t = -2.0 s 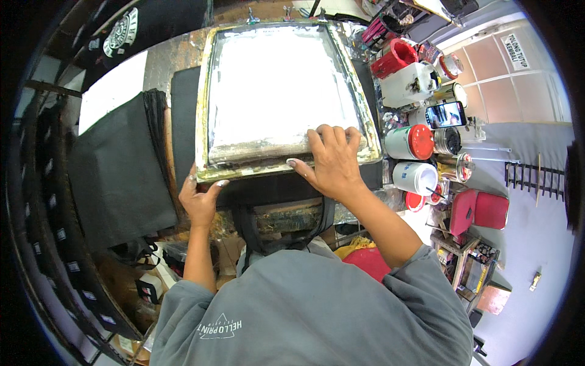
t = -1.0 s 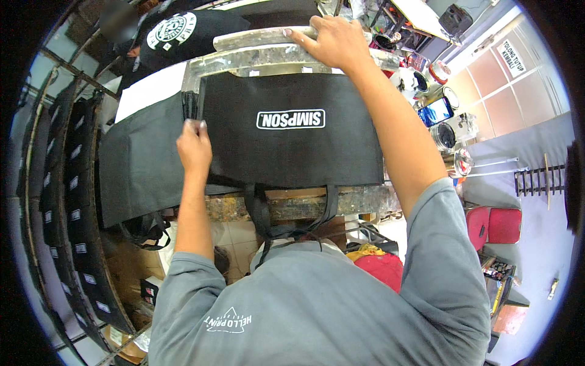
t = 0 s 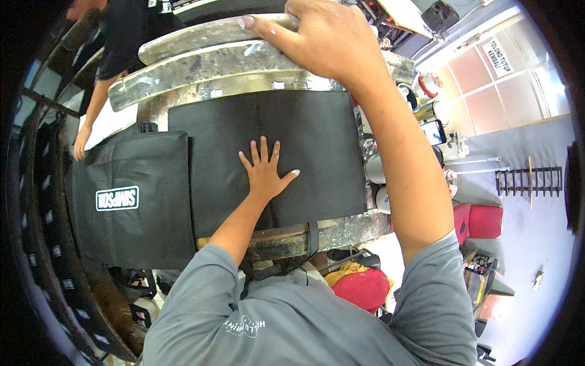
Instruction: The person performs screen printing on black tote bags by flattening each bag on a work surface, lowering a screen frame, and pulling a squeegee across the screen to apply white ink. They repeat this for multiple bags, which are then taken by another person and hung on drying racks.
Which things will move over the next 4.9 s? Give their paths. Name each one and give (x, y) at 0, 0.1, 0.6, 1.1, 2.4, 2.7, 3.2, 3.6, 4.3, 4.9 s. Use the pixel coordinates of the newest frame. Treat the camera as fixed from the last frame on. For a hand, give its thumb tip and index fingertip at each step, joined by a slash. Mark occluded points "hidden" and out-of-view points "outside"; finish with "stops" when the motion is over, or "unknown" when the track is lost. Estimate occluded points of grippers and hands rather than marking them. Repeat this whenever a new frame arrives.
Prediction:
screen printing frame: (256, 66) (257, 65) (263, 103) (263, 127) stops
wooden squeegee: (251, 27) (254, 26) (253, 84) (260, 162) (247, 108) (251, 112) (255, 113) (254, 117) (259, 176) (265, 190)
black tote bag: (254, 159) (269, 156) (265, 217) stops
right hand: (256, 28)/(301, 23) (256, 25)/(303, 25) (256, 95)/(296, 70) (291, 169)/(290, 149) (280, 113)/(280, 99) (278, 116)/(278, 103) (282, 117)/(279, 104) (280, 121)/(280, 108) (287, 171)/(284, 164) (282, 198)/(284, 181)

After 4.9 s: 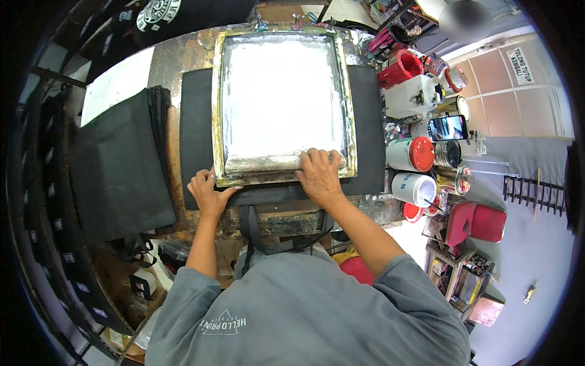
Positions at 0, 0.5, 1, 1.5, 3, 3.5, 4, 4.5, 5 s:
screen printing frame: (283, 102) (285, 99) (280, 71) (278, 53) (283, 86) (284, 93) stops
wooden squeegee: (282, 164) (286, 153) (286, 46) (281, 31) (284, 138) (291, 154) (293, 153) stops
black tote bag: (279, 194) (279, 194) (279, 194) (282, 140) (288, 183) stops
left hand: (235, 189)/(215, 172) (227, 181)/(201, 158) (244, 159)/(214, 136) (310, 201)/(294, 165) (267, 159)/(248, 121) (262, 168)/(254, 143) (264, 167)/(253, 145) (269, 169)/(253, 145) (268, 170)/(251, 140)
right hand: (298, 173)/(303, 157) (297, 167)/(311, 149) (295, 55)/(337, 42) (301, 30)/(348, 37) (300, 142)/(321, 124) (366, 70)/(356, 70) (347, 65)/(349, 71) (338, 72)/(339, 70) (366, 50)/(347, 62)

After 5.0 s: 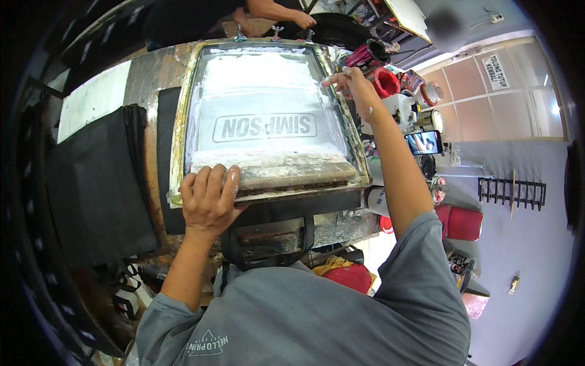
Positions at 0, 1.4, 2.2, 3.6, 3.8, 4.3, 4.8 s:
screen printing frame: (265, 117) (295, 90) (292, 89) (290, 89) (286, 90) (284, 86) (272, 95)
wooden squeegee: (274, 176) (323, 59) (322, 61) (319, 63) (315, 63) (314, 60) (297, 71)
left hand: (249, 195)/(233, 167) (252, 91)/(217, 43) (262, 94)/(219, 51) (262, 93)/(220, 48) (262, 92)/(218, 54) (256, 86)/(215, 53) (255, 108)/(216, 67)
right hand: (346, 70)/(325, 83) (264, 162)/(266, 141) stops

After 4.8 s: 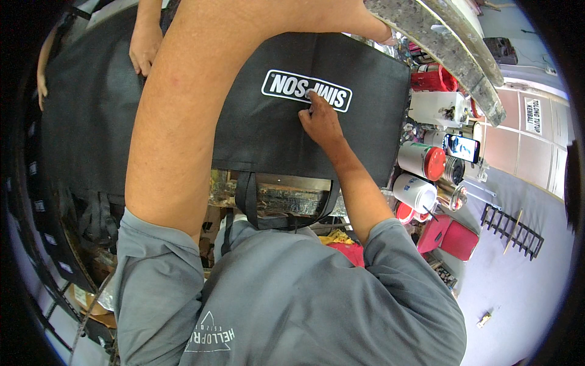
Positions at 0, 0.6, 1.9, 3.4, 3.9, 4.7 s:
left hand: (384, 32)/outside (375, 16)/outside (377, 33)/outside (379, 28)/outside (403, 24)/outside (384, 32)/outside

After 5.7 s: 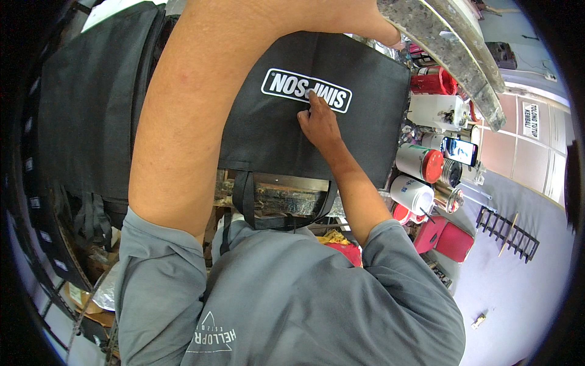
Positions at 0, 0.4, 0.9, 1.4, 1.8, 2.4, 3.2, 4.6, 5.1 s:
left hand: (389, 24)/outside (390, 24)/outside (407, 32)/outside (391, 39)/outside (391, 26)/outside (401, 39)/outside (410, 36)/outside (390, 30)/outside (386, 36)/outside

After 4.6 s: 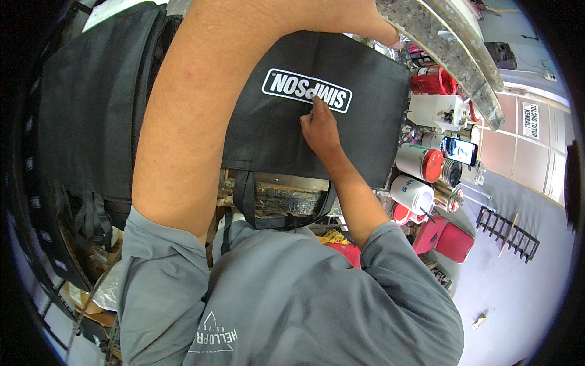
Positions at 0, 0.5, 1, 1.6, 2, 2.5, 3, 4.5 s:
screen printing frame: (416, 30) (417, 30) (417, 30) (422, 35) (403, 27) (402, 37) (399, 56) outside
wooden squeegee: (457, 27) (457, 28) (457, 27) (465, 35) outside (405, 1) (410, 29) outside
black tote bag: (306, 106) (306, 106) (306, 106) (306, 106) (306, 106) (306, 106) (306, 106) (211, 84)
left hand: (390, 30)/outside (386, 35)/outside (386, 17)/outside (392, 21)/outside (341, 9)/outside (330, 10)/outside (338, 42)/outside (80, 62)/(69, 59)
right hand: (306, 117)/(313, 101) (304, 117)/(311, 99) (306, 116)/(313, 98) (304, 113)/(313, 92) (336, 198)/(348, 185) (358, 217)/(374, 208) (455, 180)/(485, 183) outside

